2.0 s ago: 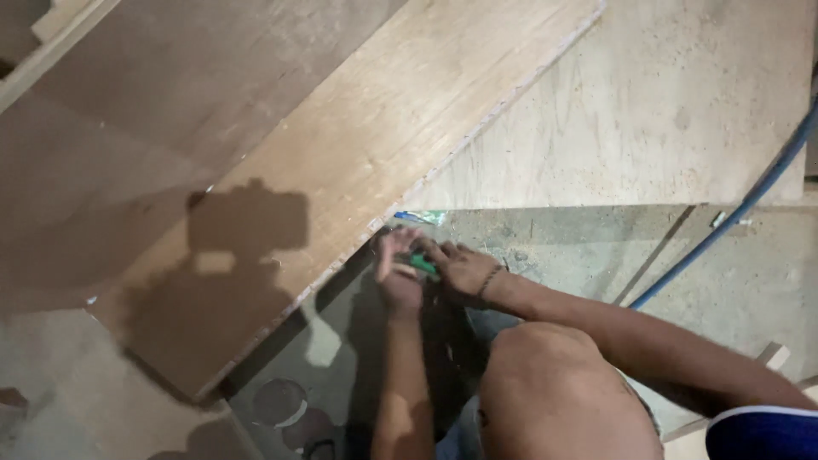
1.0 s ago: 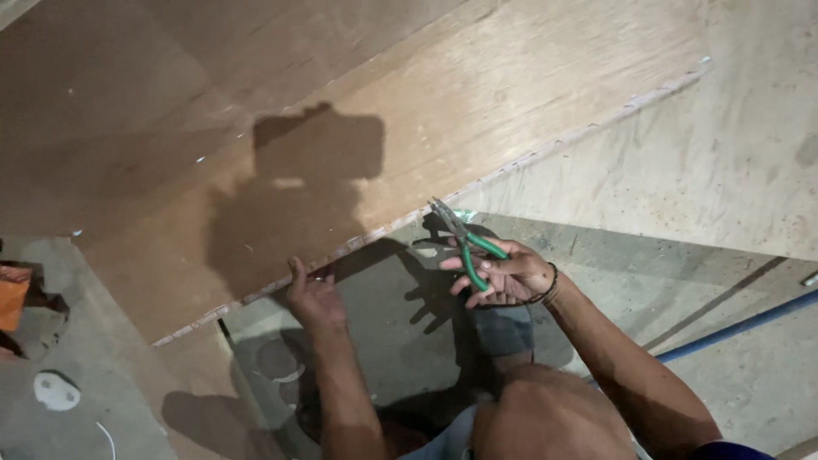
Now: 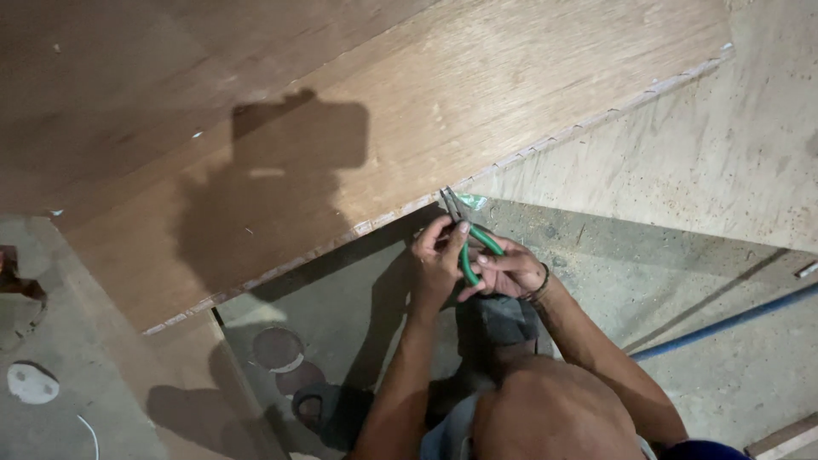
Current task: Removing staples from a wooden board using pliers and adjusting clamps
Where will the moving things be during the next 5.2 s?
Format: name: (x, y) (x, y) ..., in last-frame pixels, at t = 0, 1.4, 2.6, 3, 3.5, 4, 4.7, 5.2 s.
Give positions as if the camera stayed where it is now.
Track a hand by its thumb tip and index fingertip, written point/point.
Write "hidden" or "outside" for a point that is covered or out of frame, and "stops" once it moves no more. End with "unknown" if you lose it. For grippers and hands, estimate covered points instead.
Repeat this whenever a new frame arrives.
green-handled pliers: (463, 233) (465, 240) (443, 218) (445, 210) (446, 198) (452, 187) (460, 192) (441, 227)
left hand: (465, 229)/(458, 223) (472, 221)/(462, 241) (455, 235)/(439, 233) (455, 221)/(445, 224) (465, 202)/(470, 206) (462, 178)/(478, 205) (455, 192)/(490, 186) (421, 200)/(461, 196)
right hand: (483, 263)/(465, 235) (488, 272)/(470, 276) (446, 279)/(446, 270) (441, 260)/(453, 247) (457, 242)/(472, 205) (499, 210)/(501, 185) (477, 233)/(463, 191) (446, 263)/(459, 246)

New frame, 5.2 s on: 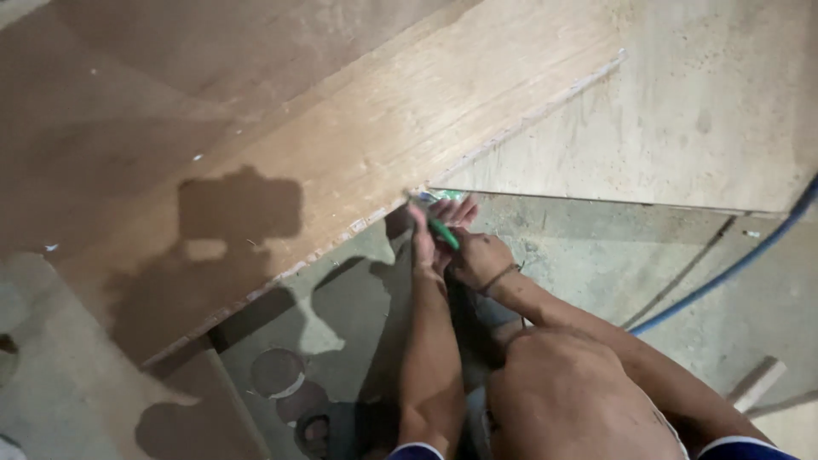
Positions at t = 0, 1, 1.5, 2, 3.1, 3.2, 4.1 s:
green-handled pliers: (436, 225) (449, 295) (474, 296) (474, 226) (472, 207) (468, 213) (457, 214)
left hand: (417, 199)/(452, 192) (424, 294)/(421, 292) (427, 286)/(424, 286) (462, 244)/(455, 220) (494, 204)/(476, 230) (497, 207)/(478, 233) (471, 198)/(465, 225)
right hand: (443, 260)/(452, 244) (461, 314)/(450, 284) (498, 313)/(488, 304) (486, 245)/(491, 267) (479, 239)/(480, 246) (472, 246)/(471, 247) (459, 241)/(452, 248)

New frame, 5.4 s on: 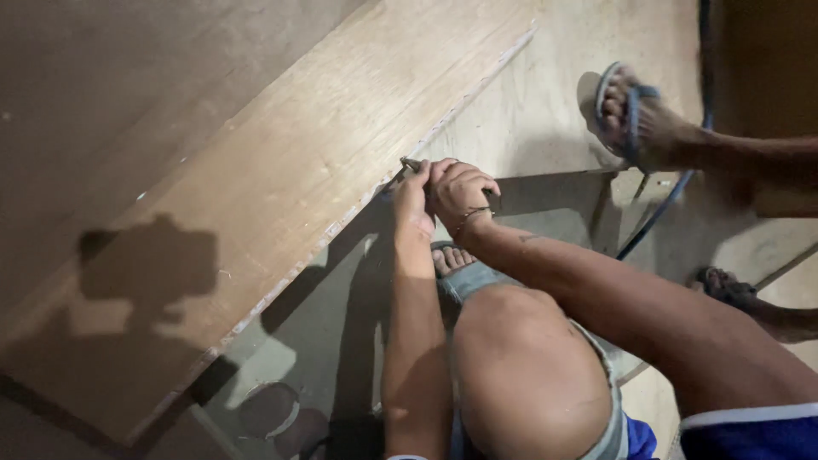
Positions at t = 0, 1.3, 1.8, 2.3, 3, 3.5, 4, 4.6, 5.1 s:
green-handled pliers: (419, 169) (443, 233) (426, 208) (427, 196) (435, 231) (439, 232) (435, 219) (434, 214) (430, 210)
long plywood board: (326, 153) (326, 153) (326, 153) (339, 178) (341, 195) (337, 199) stops
left hand: (423, 156)/(429, 162) (396, 278)/(397, 278) (336, 241)/(363, 251) (321, 251)/(310, 256) (357, 266)/(357, 298) (397, 253)/(395, 187) (373, 231)/(390, 171) (367, 219)/(386, 161) (369, 221)/(384, 158)
right hand: (447, 176)/(457, 157) (469, 236)/(446, 230) (441, 206)/(428, 222) (443, 205)/(432, 215) (438, 244)/(423, 258) (441, 245)/(442, 263) (435, 229)/(432, 254) (440, 224)/(414, 241) (423, 217)/(437, 239)

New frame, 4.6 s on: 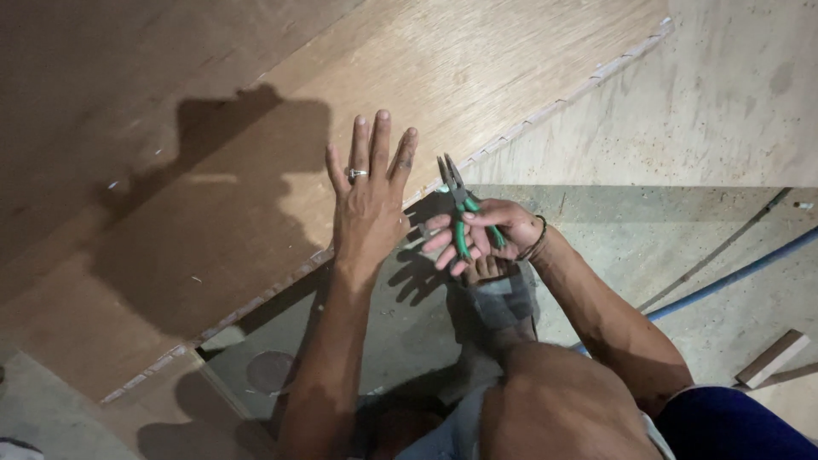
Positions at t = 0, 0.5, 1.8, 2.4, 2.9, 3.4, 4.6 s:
green-handled pliers: (463, 201) (459, 192) (460, 271) (484, 199) (485, 196) (489, 189) (485, 160)
long plywood board: (358, 160) (355, 157) (365, 137) (365, 137) (365, 137) (365, 137) (363, 127)
left hand: (384, 196)/(410, 131) (388, 197)/(409, 128) (429, 265)/(441, 252) (404, 264)/(403, 244) (423, 206)/(426, 199) (449, 311)/(437, 302) (380, 194)/(367, 180)
right hand: (467, 215)/(435, 227) (449, 200)/(463, 228) (472, 301)/(481, 291) (481, 210)/(498, 233) (483, 200)/(467, 223) (484, 195)/(459, 214) (493, 196)/(506, 193)

